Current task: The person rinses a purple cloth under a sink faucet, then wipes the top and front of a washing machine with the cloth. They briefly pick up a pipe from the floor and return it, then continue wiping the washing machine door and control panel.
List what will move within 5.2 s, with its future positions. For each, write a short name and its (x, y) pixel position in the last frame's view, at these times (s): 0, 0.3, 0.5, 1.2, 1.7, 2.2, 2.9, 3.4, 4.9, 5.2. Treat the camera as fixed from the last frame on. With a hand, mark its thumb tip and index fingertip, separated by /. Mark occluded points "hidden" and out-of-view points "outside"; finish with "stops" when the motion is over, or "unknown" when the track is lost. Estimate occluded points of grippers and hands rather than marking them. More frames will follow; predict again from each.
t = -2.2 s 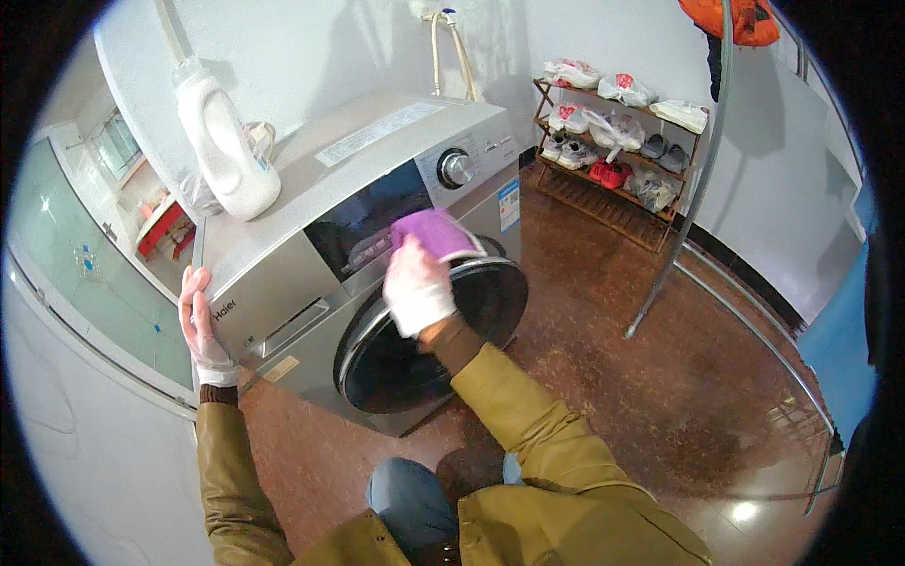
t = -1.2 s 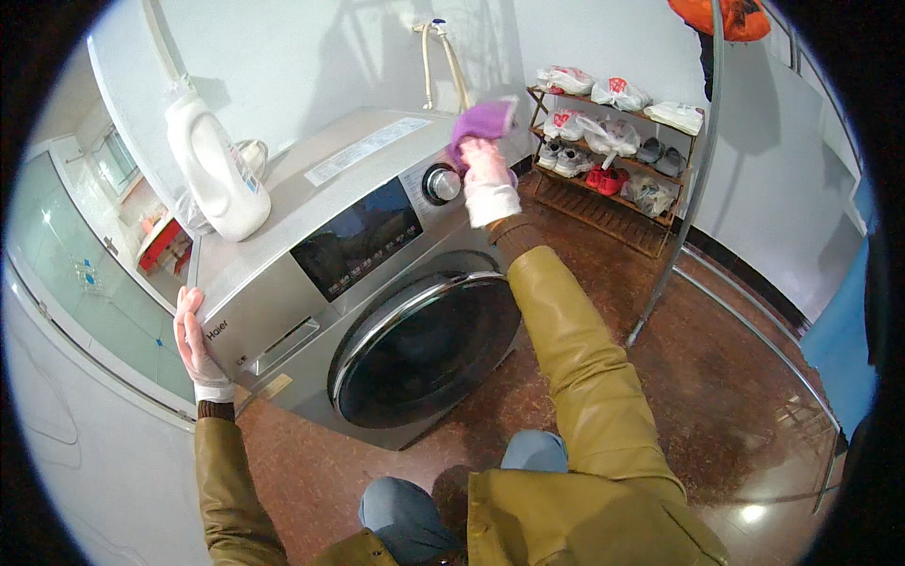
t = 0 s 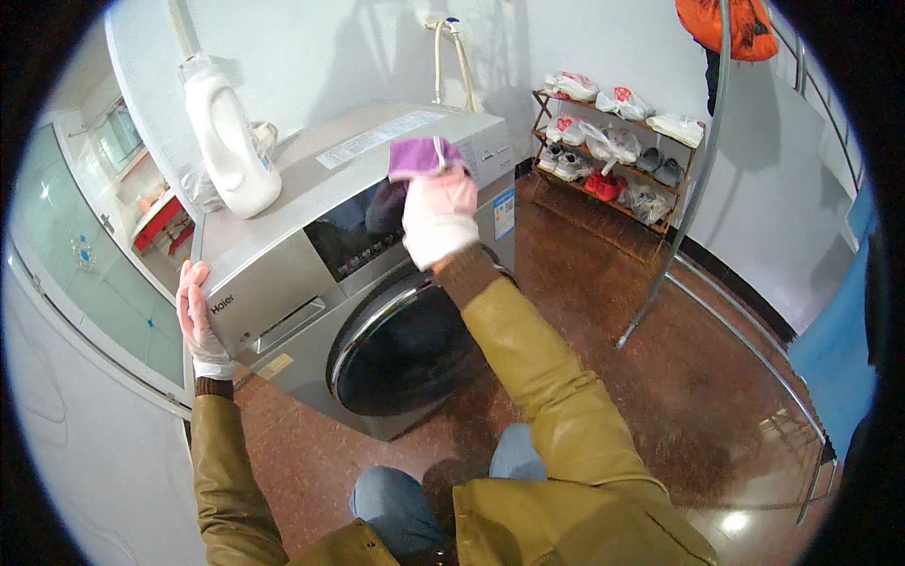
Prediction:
purple cloth: (421, 158) (399, 204) (437, 222) (488, 224) (476, 247) (485, 277) (400, 400) (454, 249) (454, 335) (444, 353)
round washing machine door: (414, 342) (414, 342) (414, 342) (419, 341) (422, 343) (415, 368) (446, 439) (434, 467) (424, 472) (423, 476)
left hand: (192, 291)/(203, 269) (190, 291)/(202, 268) (190, 291)/(201, 267) (189, 295)/(199, 267) (191, 292)/(201, 266) (196, 284)/(198, 266) (342, 391)/(350, 375) (368, 425)/(393, 434) (373, 431)/(391, 431) (364, 436)/(391, 436)
right hand: (421, 163)/(418, 172) (401, 207)/(397, 207) (441, 239)/(433, 233) (479, 253)/(484, 247) (471, 249)/(471, 250) (486, 287)/(485, 272) (447, 425)/(423, 413) (441, 258)/(452, 234) (468, 332)/(481, 319) (446, 367)/(458, 353)

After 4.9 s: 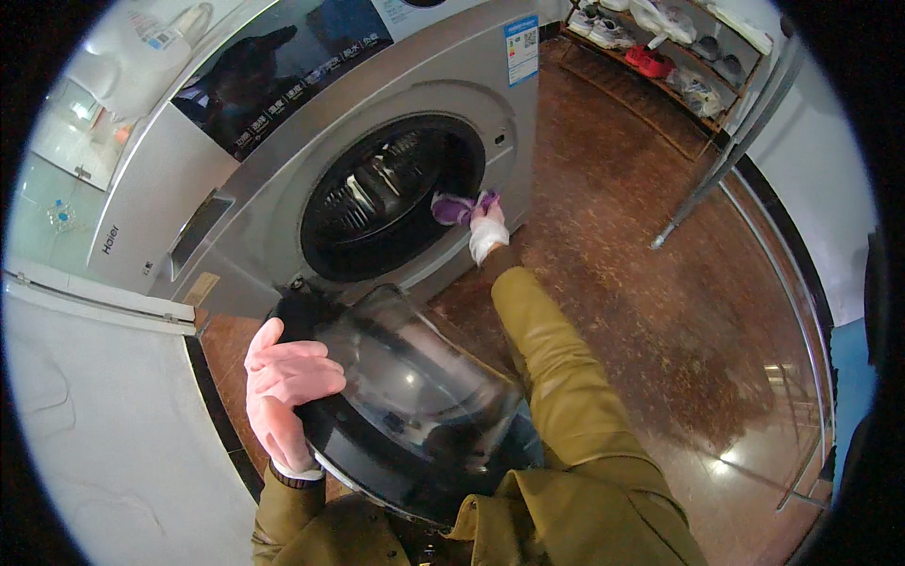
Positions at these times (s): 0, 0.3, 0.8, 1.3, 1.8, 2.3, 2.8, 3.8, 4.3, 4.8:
purple cloth: (458, 209) (448, 230) (395, 279) (346, 291) (318, 182) (278, 278) (448, 198) (456, 162) (463, 265) (447, 263)
round washing machine door: (403, 403) (404, 400) (396, 395) (384, 406) (389, 408) (397, 405) (381, 401) (389, 403) (401, 402) (393, 403)
left hand: (284, 403)/(331, 381) (276, 408)/(335, 384) (274, 407)/(335, 388) (296, 408)/(335, 384) (287, 396)/(338, 369) (300, 393)/(337, 383) (287, 404)/(346, 381) (279, 399)/(341, 378) (276, 413)/(332, 382) (223, 387)/(238, 393)
right hand: (475, 207)/(493, 191) (449, 247)/(465, 230) (395, 299)/(393, 286) (359, 304)/(348, 302) (343, 181)/(313, 183) (294, 289)/(297, 288) (443, 217)/(442, 210) (444, 184)/(445, 185) (475, 234)/(466, 235) (447, 255)/(442, 258)

